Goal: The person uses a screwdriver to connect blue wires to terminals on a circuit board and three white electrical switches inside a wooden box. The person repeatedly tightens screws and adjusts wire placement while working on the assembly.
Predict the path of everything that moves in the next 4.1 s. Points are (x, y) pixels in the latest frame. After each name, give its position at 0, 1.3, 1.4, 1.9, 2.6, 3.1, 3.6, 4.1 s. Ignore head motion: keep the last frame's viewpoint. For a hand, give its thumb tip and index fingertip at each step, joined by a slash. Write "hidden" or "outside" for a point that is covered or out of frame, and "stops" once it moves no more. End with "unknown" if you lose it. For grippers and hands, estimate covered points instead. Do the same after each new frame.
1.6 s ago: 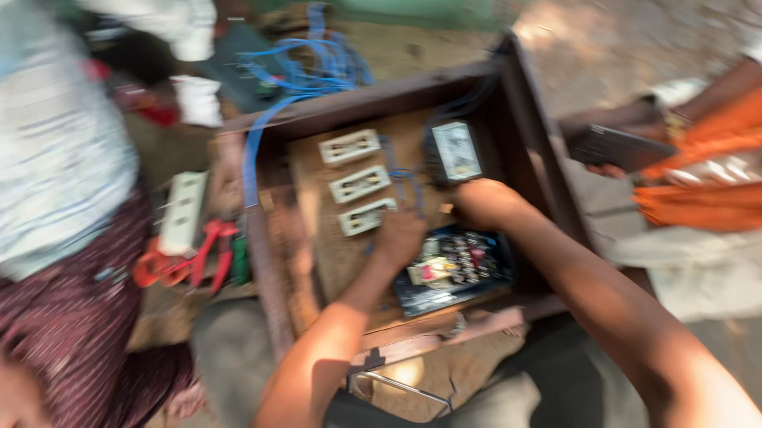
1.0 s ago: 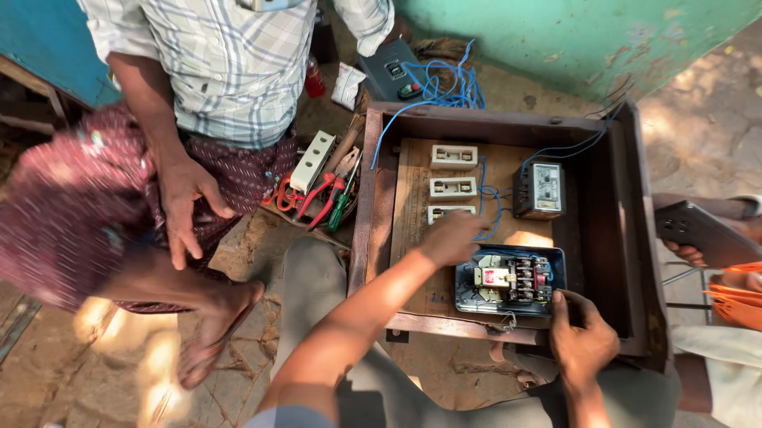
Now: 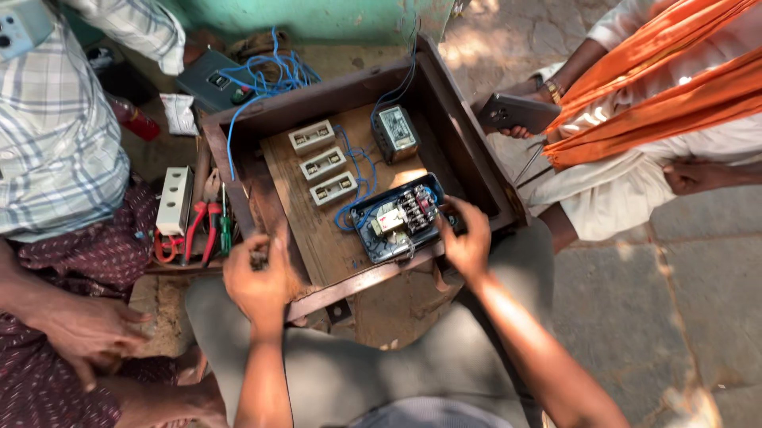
left hand: (276, 240)/(266, 243) (350, 264)/(345, 271) (351, 264)/(346, 271) (352, 267)/(349, 272) (350, 272)/(347, 278) (349, 272)/(347, 279) (351, 269)/(349, 274) (353, 210)/(357, 201)
right hand: (437, 216)/(444, 201) (387, 367)/(371, 336) (405, 313)/(386, 292) (391, 301)/(384, 314) (384, 290)/(377, 310) (384, 285)/(378, 309) (384, 283)/(377, 305) (408, 300)/(410, 306)

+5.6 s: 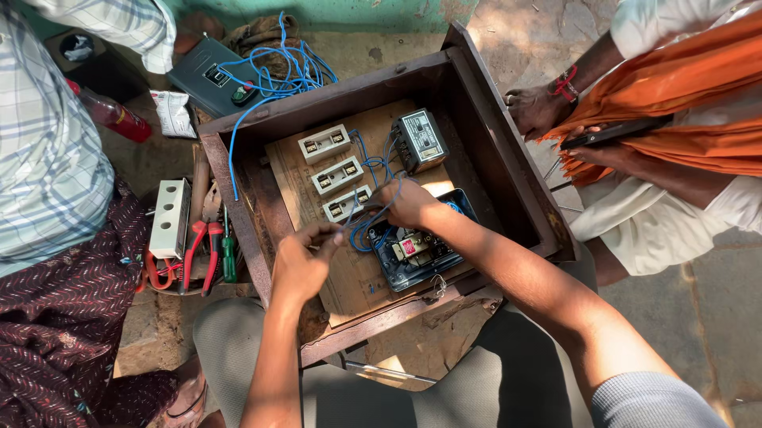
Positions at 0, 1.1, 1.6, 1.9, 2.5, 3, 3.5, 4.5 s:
thin blue-grey wire: (363, 212) (353, 232) (348, 233) (351, 239) (368, 247) (390, 284) (378, 289) (348, 224)
left hand: (337, 241)/(339, 232) (327, 270)/(333, 254) (336, 259)/(340, 253) (333, 247)/(336, 236) (345, 261)/(346, 241) (378, 281)/(379, 282) (366, 290)/(368, 285) (347, 249)/(347, 244)
right hand: (379, 211)/(371, 208) (375, 232)/(381, 237) (393, 236)/(388, 228) (393, 253)/(394, 236) (393, 261)/(397, 253) (408, 297)/(399, 277) (411, 301)/(412, 291) (400, 252)/(384, 236)

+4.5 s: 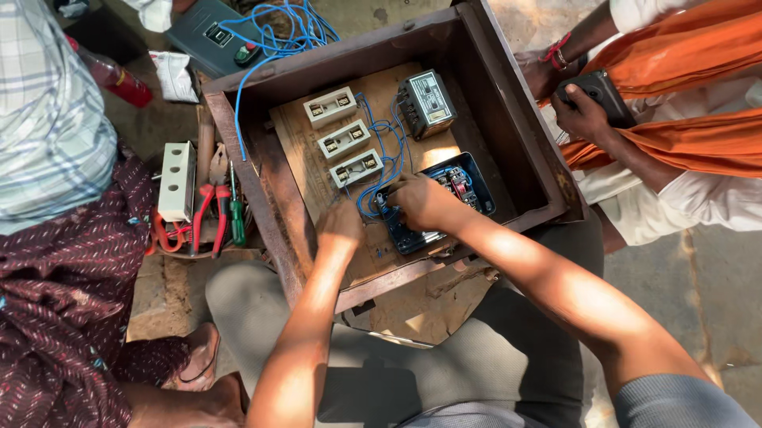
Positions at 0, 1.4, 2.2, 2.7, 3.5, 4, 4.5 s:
thin blue-grey wire: (352, 194) (359, 193) (363, 207) (386, 188) (380, 209) (398, 186) (432, 163)
left hand: (352, 219)/(351, 215) (363, 222)/(361, 218) (366, 222)/(357, 217) (367, 226)/(358, 225) (374, 225)/(358, 232) (352, 256)/(362, 238) (347, 214)/(342, 211)
right hand: (405, 221)/(390, 205) (393, 216)/(392, 209) (388, 212)/(391, 205) (392, 201)/(392, 199) (389, 210)/(391, 205) (412, 184)/(415, 178) (466, 132)/(473, 133)

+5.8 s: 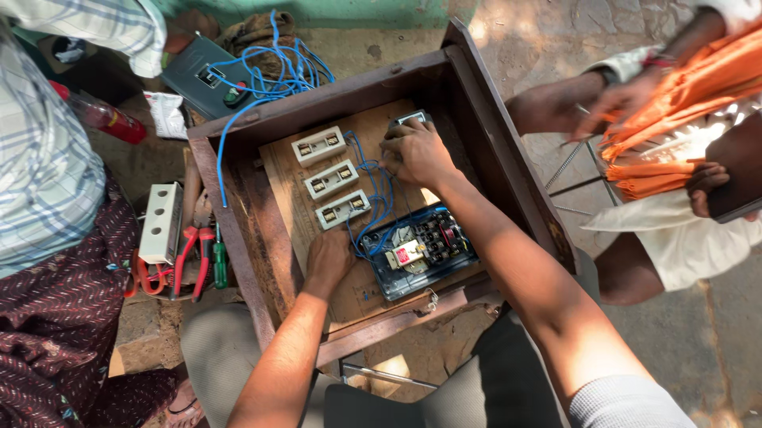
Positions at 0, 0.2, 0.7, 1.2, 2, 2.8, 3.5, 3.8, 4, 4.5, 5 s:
thin blue-grey wire: (388, 196) (385, 199) (395, 206) hidden hidden hidden (395, 223) (395, 224) (401, 226) (410, 208) (426, 187)
thin blue-grey wire: hidden hidden hidden (427, 164) (439, 228) (310, 243) (309, 235) (284, 237) (268, 227) (308, 229) (304, 233)
left hand: (347, 241)/(352, 240) (351, 239)/(360, 227) (354, 240)/(356, 230) (361, 237)/(360, 224) (412, 270)/(411, 274) (273, 259)/(267, 248) (282, 244)/(273, 237) (232, 257)/(225, 248) (206, 270)/(199, 259) (291, 261)/(294, 245) (373, 240)/(391, 231)
right hand: (382, 166)/(384, 149) (386, 174)/(387, 151) (402, 181)/(413, 172) (439, 181)/(438, 179) (446, 199)/(423, 183) (492, 175)/(489, 169) (398, 236)/(393, 212) (399, 224)/(401, 212) (408, 226)/(406, 221) (416, 205)/(417, 195) (418, 216)/(419, 206)

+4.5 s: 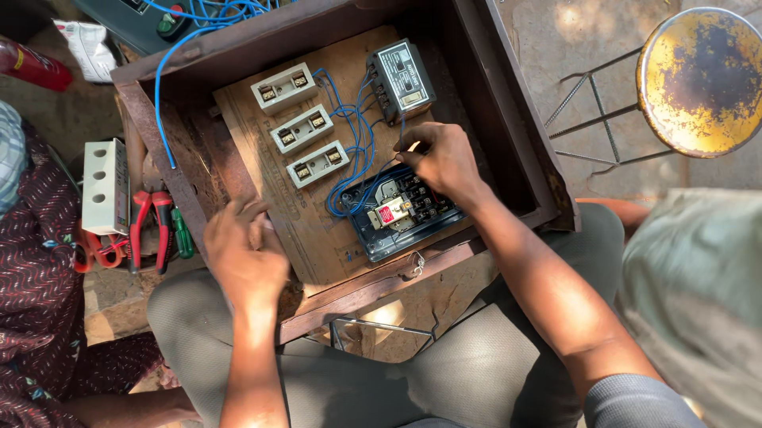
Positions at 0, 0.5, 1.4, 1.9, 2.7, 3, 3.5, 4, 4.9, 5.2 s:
thin blue-grey wire: (394, 159) (411, 135) (394, 211) (403, 209) (407, 213) (406, 218) (416, 212) (421, 231) (414, 231) hidden
thin blue-grey wire: (276, 190) (272, 195) (264, 205) (264, 205) (264, 205) (264, 205) (264, 205) (264, 205) (264, 205) (292, 223)
left hand: (263, 225)/(264, 207) (355, 195)/(375, 185) (356, 225)/(361, 209) (358, 230)/(363, 216) (369, 241)/(364, 238) (368, 247)/(365, 238) (367, 243)/(370, 236) (402, 253)/(404, 248) (386, 251)/(382, 256) (352, 240)/(353, 234)
right hand: (401, 156)/(402, 144) (403, 168)/(404, 157) (393, 229)/(392, 233) (398, 236)/(402, 238) (414, 206)/(419, 209) (411, 211)/(433, 205) (429, 210)/(439, 202) (436, 223)/(434, 213) (437, 213)/(439, 210) (443, 219)/(443, 209)

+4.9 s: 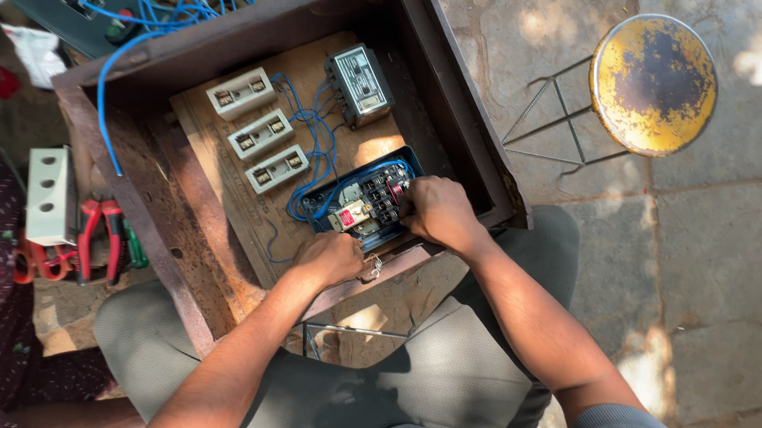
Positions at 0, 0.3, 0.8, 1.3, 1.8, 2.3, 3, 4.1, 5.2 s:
thin blue-grey wire: (269, 244) (285, 246) (311, 251) (282, 205) (312, 169) (285, 174) (322, 207) (347, 140) (301, 159)
left hand: (357, 255)/(353, 260) (320, 244)/(323, 239) (298, 257)/(293, 258) (271, 199)/(272, 186) (300, 188)/(307, 190) (252, 205)/(268, 212) (312, 212)/(315, 217) (325, 129)/(316, 126) (292, 178)/(293, 176)
right hand: (405, 216)/(407, 213) (410, 221)/(411, 211) (405, 208)/(404, 184) (295, 237)/(292, 214) (328, 150)/(336, 142) (327, 148)/(329, 137) (346, 209)/(342, 194) (458, 151)/(451, 153) (303, 157)/(311, 149)

